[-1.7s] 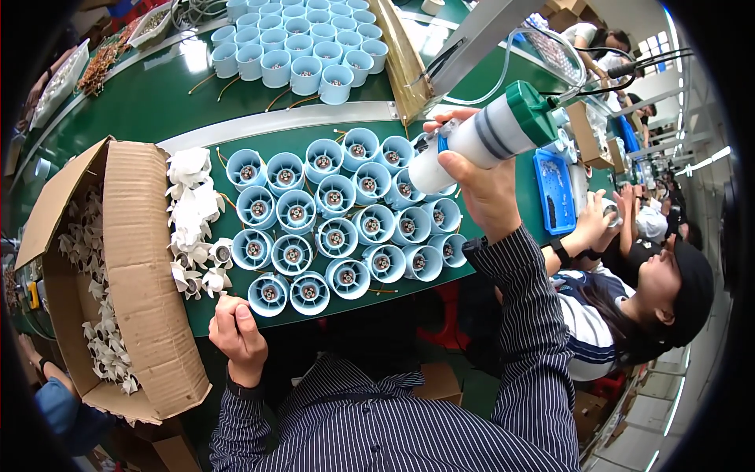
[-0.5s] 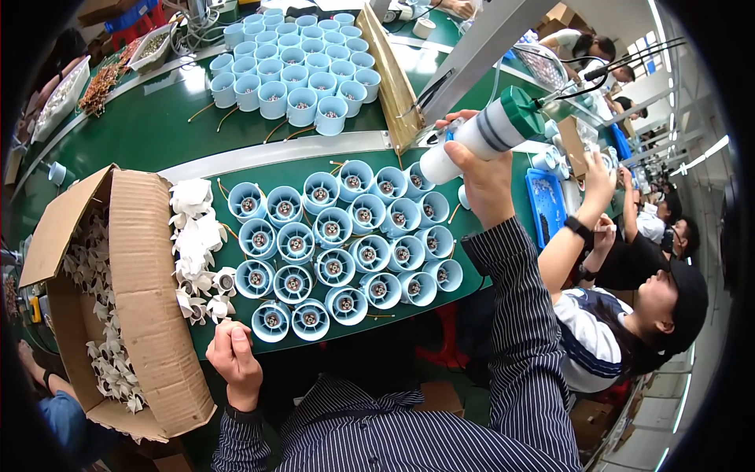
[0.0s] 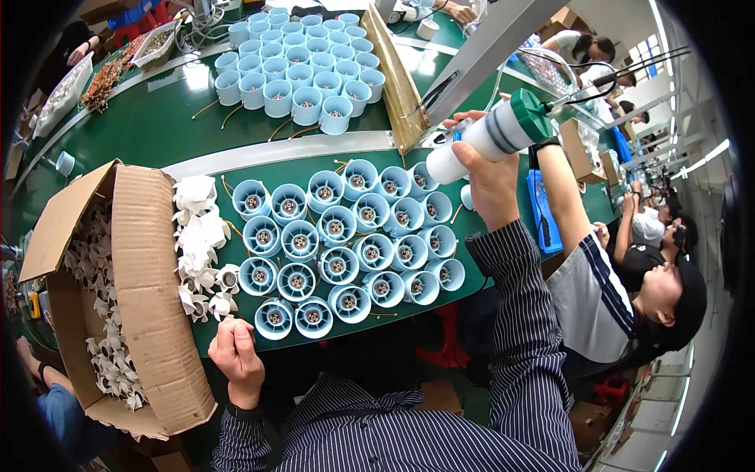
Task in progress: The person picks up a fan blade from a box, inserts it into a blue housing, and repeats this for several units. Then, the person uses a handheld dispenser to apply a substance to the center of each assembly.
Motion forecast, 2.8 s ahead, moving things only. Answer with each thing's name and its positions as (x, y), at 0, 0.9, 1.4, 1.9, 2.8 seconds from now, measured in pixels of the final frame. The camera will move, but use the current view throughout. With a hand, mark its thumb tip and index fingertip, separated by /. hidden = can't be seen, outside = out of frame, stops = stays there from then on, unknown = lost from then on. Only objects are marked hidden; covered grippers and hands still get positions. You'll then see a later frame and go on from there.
white dispenser with green cap: (488, 138) (459, 134) (461, 134) (436, 117) (420, 121)
right hand: (455, 145)/(466, 115) (421, 148)/(434, 112) (424, 148)/(437, 110) (393, 135)/(407, 92) (378, 138)/(391, 98)

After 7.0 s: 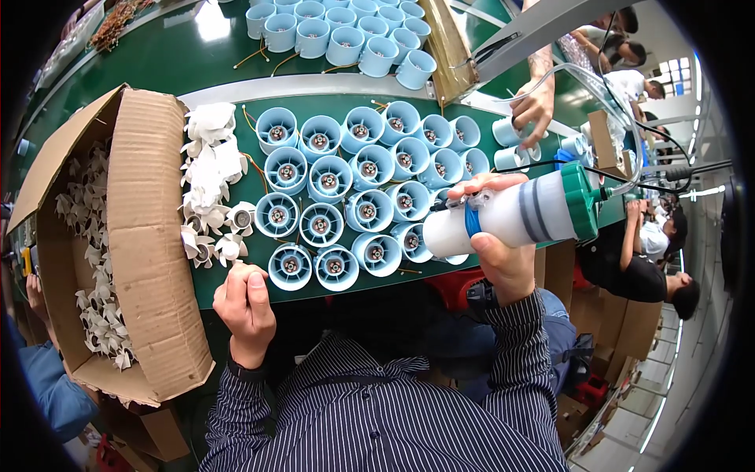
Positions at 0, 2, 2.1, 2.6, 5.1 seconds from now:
white dispenser with green cap: (511, 215) (468, 176) (465, 175) (485, 167) (440, 63)
right hand: (470, 246)/(488, 181) (419, 201)/(436, 132) (420, 199)/(436, 133) (441, 191)/(458, 115) (391, 83)/(407, 39)

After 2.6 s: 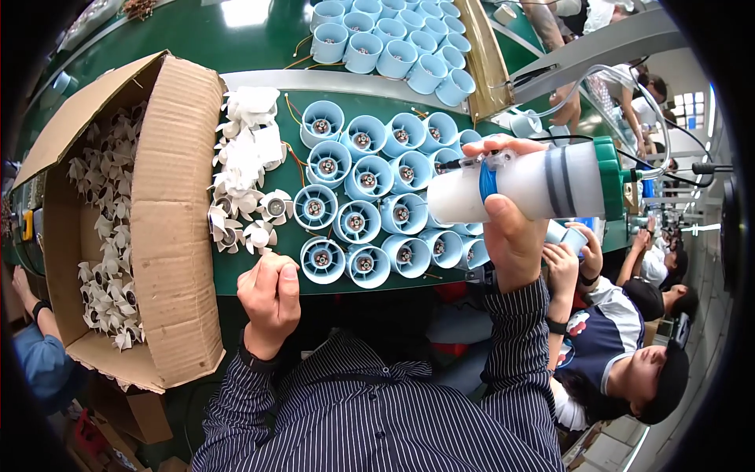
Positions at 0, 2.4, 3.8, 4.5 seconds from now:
white dispenser with green cap: (525, 185) (490, 83) (452, 74) (461, 123)
right hand: (486, 202)/(504, 134) (444, 95)/(461, 56) (397, 94)/(416, 42) (408, 151)/(421, 89)

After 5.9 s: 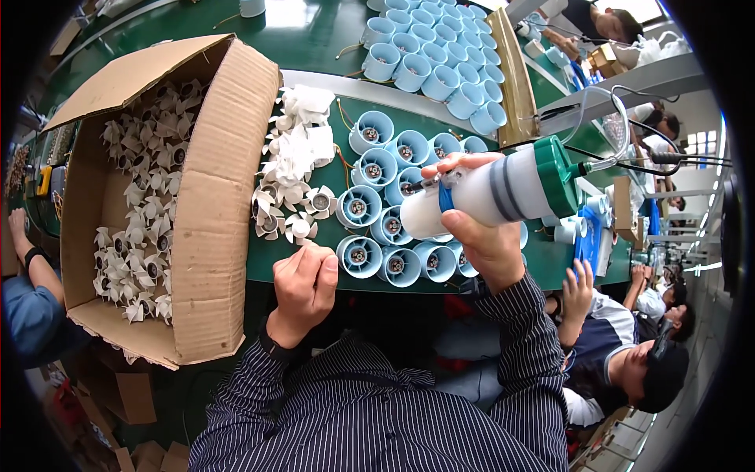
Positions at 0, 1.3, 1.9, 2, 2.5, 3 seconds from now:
white dispenser with green cap: hidden (492, 247) (463, 233) (459, 230) (450, 231) (464, 179)

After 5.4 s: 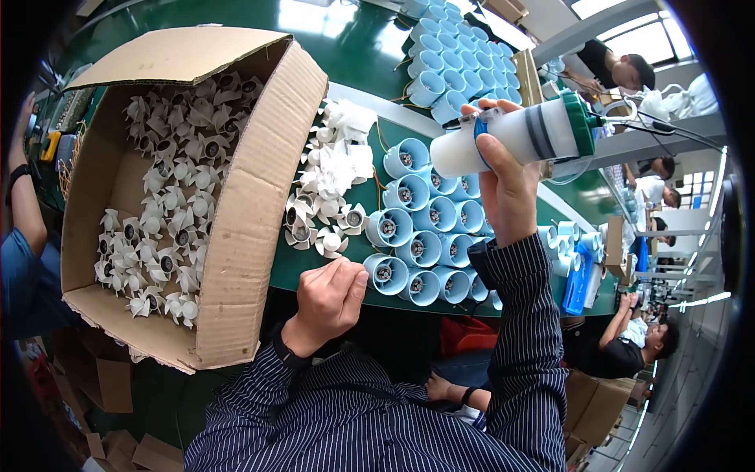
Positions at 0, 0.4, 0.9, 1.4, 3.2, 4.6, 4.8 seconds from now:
white dispenser with green cap: (512, 137) (494, 119) (494, 120) (510, 148) (482, 200) (602, 240) (598, 237)
right hand: (480, 139)/(497, 100) (461, 122)/(475, 90) (459, 126)/(477, 92) (480, 153)/(490, 112) (445, 216)/(461, 160) (598, 235)/(599, 200) (591, 231)/(595, 200)

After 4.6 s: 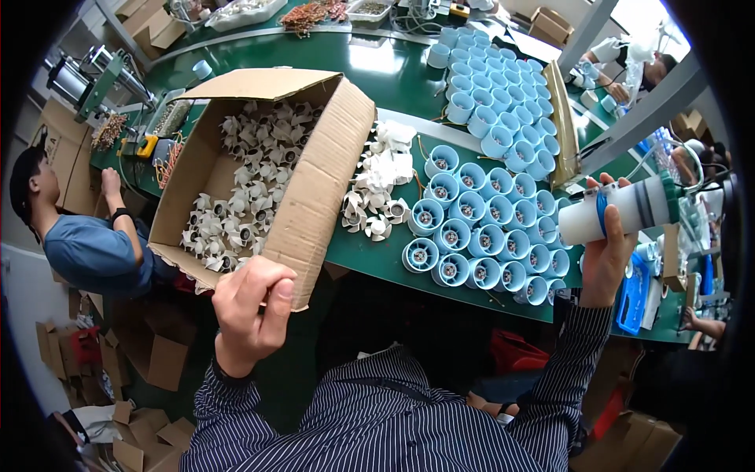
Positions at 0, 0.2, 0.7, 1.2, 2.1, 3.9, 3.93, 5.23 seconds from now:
white dispenser with green cap: (618, 209) (616, 209) (642, 227) (660, 217) stops
bunch of white fan blades: hidden hidden hidden hidden hidden (330, 266) (345, 271) (452, 323)
white fan blade: hidden hidden hidden hidden hidden (375, 230) (390, 237) (537, 293)
left hand: (286, 278)/(286, 275) (229, 231)/(226, 222) (236, 184)/(228, 162) (244, 128)/(248, 114) (233, 138)/(232, 127) (302, 227)/(343, 216) (326, 241)/(364, 229) (467, 292)/(490, 303)
right hand: (615, 206)/(619, 177) (610, 206)/(616, 180) (634, 233)/(644, 224) (584, 282)/(597, 270) (525, 282)/(527, 276) (429, 263)/(424, 252) (429, 258)/(424, 249) (540, 295)/(528, 293)

